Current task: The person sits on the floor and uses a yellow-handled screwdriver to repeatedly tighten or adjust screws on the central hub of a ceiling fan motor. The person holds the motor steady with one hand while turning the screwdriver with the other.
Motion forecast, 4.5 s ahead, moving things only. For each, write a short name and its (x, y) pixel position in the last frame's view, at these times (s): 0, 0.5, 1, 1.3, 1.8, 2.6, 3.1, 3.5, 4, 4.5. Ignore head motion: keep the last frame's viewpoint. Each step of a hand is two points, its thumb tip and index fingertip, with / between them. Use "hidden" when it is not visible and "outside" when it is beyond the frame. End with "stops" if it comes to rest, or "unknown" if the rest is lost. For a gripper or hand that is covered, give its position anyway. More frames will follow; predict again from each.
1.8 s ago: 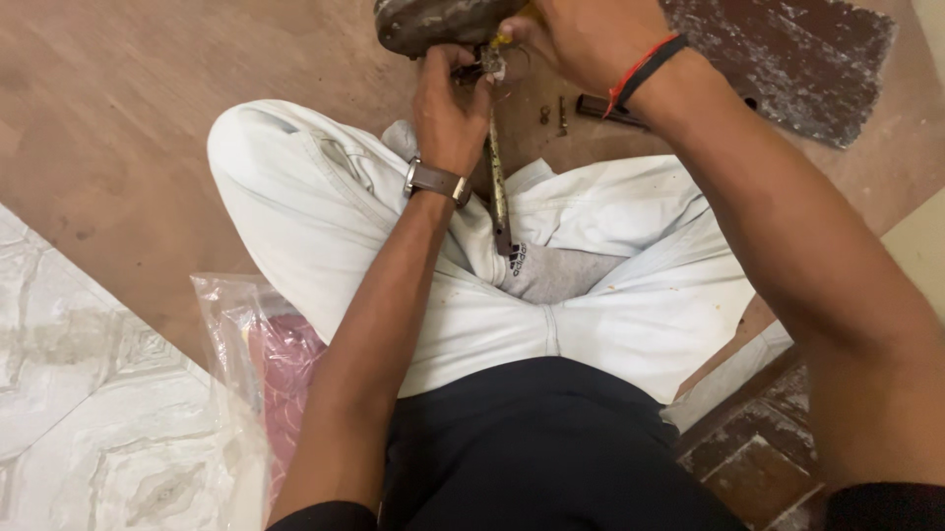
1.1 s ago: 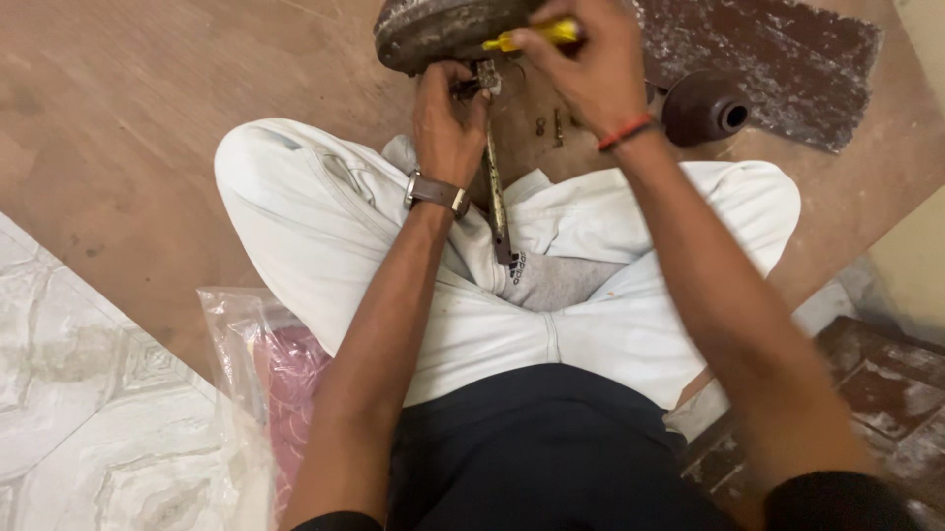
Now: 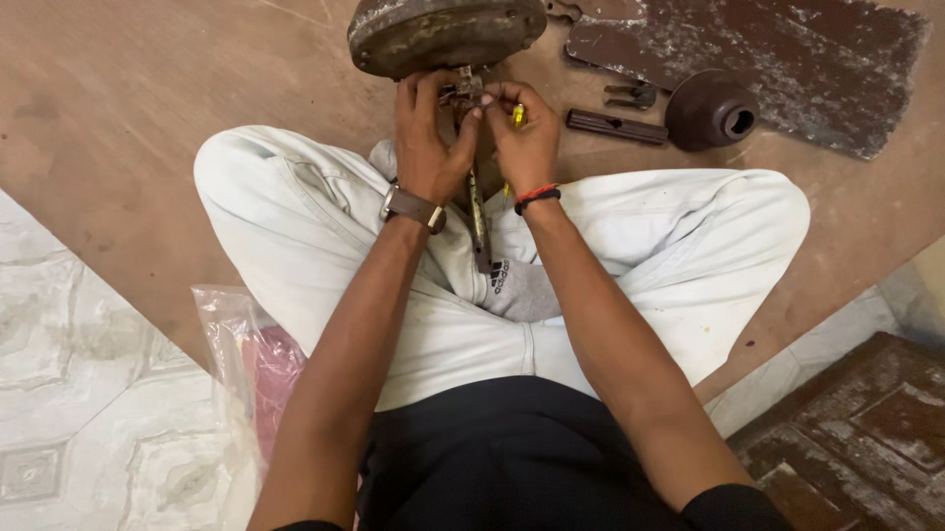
yellow-handled screwdriver: (518, 118) (513, 110) (509, 108) (504, 109) (507, 110) (509, 106) (509, 106) (507, 103) (502, 101) (497, 99)
left hand: (472, 112)/(451, 76) (468, 112)/(442, 74) (468, 113)/(443, 70) (468, 112)/(443, 70) (470, 111)/(443, 71) (468, 109)/(470, 93) (450, 93)/(448, 80) (472, 101)/(453, 106) (464, 102)/(437, 75) (466, 103)/(441, 81)

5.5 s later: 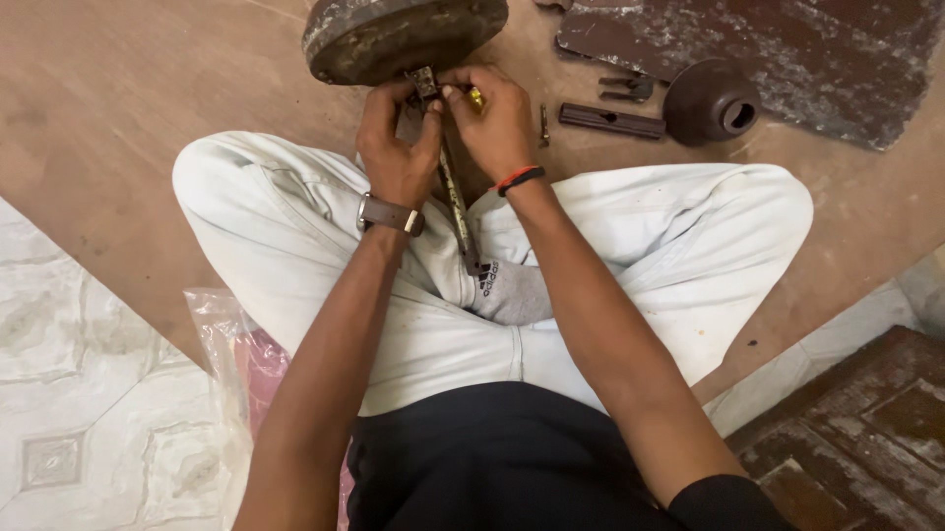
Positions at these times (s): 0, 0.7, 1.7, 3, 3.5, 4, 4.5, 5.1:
yellow-handled screwdriver: (477, 97) (464, 53) (413, 61) (417, 57) (542, 20) (481, 102) (479, 96) (475, 94)
ceiling fan motor with shaft: (405, 35) (384, 37) (373, 36) (374, 39) (395, 37) stops
left hand: (433, 104)/(416, 87) (426, 102)/(400, 76) (425, 100)/(400, 73) (428, 102)/(403, 74) stops
right hand: (453, 90)/(452, 78) (472, 27)/(481, 10) (405, 49)/(408, 14) (424, 42)/(407, 12) (518, 18)/outside (458, 91)/(458, 82) (458, 87)/(456, 78) (456, 84)/(453, 75)

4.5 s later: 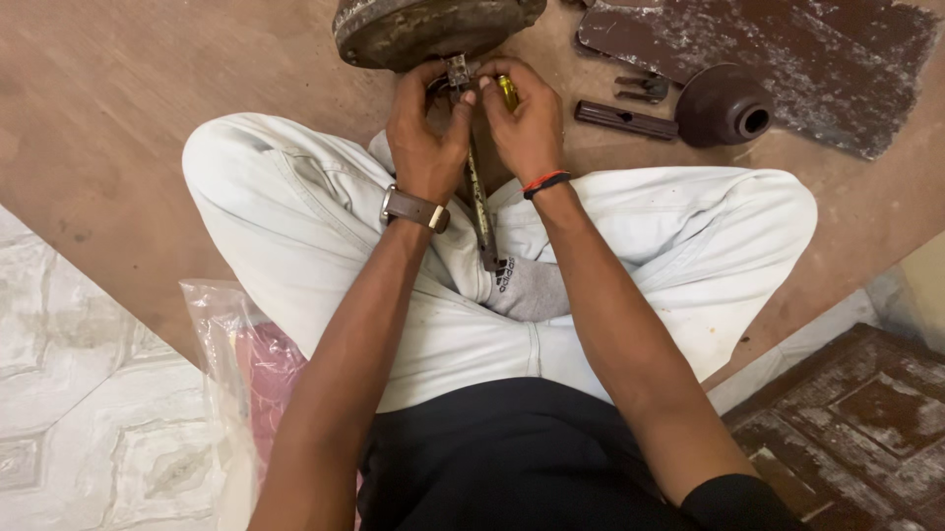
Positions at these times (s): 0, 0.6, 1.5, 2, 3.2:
yellow-handled screwdriver: (506, 91) (503, 89) (526, 83) (516, 36) (470, 54)
right hand: (487, 81)/(484, 72) (485, 78)/(483, 68) (502, 69)/(498, 67) (551, 19)/outside (479, 36)/(496, 12)

